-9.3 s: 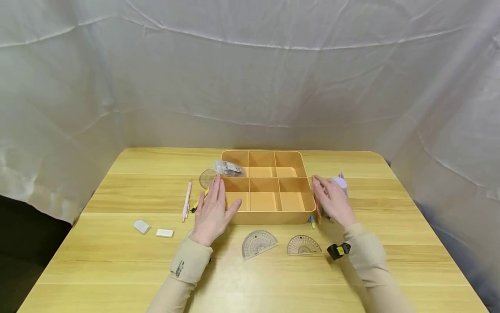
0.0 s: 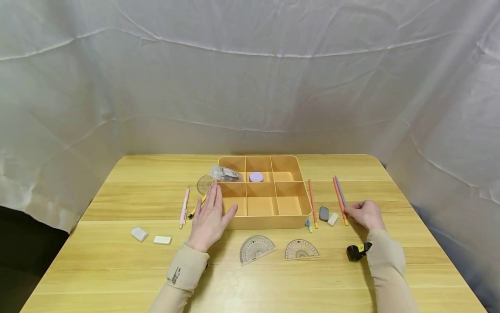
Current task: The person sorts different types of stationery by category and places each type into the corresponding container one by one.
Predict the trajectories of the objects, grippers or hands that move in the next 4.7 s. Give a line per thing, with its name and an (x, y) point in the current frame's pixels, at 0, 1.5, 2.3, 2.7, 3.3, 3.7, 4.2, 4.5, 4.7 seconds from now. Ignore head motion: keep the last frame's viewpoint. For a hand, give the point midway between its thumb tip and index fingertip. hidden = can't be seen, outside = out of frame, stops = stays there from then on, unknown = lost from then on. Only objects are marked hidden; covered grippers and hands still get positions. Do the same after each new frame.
purple pencil: (341, 192) (357, 190) (356, 184) (341, 178) (316, 172) (305, 171) (298, 174) (294, 177) (294, 177)
right hand: (347, 212) (352, 210) (358, 202) (354, 195) (337, 182) (325, 178) (315, 175) (312, 174) (311, 174)

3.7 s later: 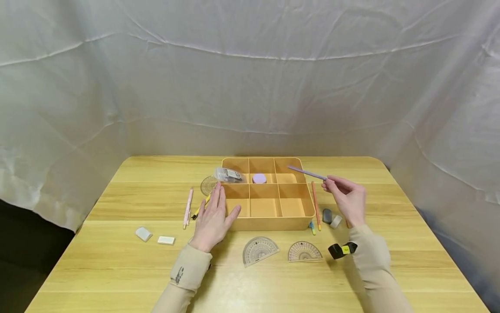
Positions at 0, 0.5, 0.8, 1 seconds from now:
purple pencil: (309, 173) (302, 176) (298, 178) (297, 179)
right hand: (329, 180) (318, 177) (316, 176) (314, 176)

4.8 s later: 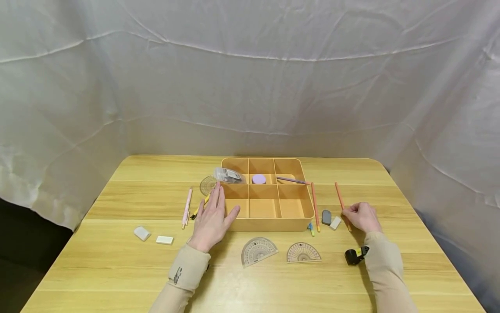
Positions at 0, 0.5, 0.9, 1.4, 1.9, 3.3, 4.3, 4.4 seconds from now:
red pencil with yellow end: (342, 205) (346, 204) (348, 203) (351, 194) hidden (311, 174) (301, 178) (301, 178)
right hand: (345, 215) (347, 214) (348, 212) (351, 203) unknown

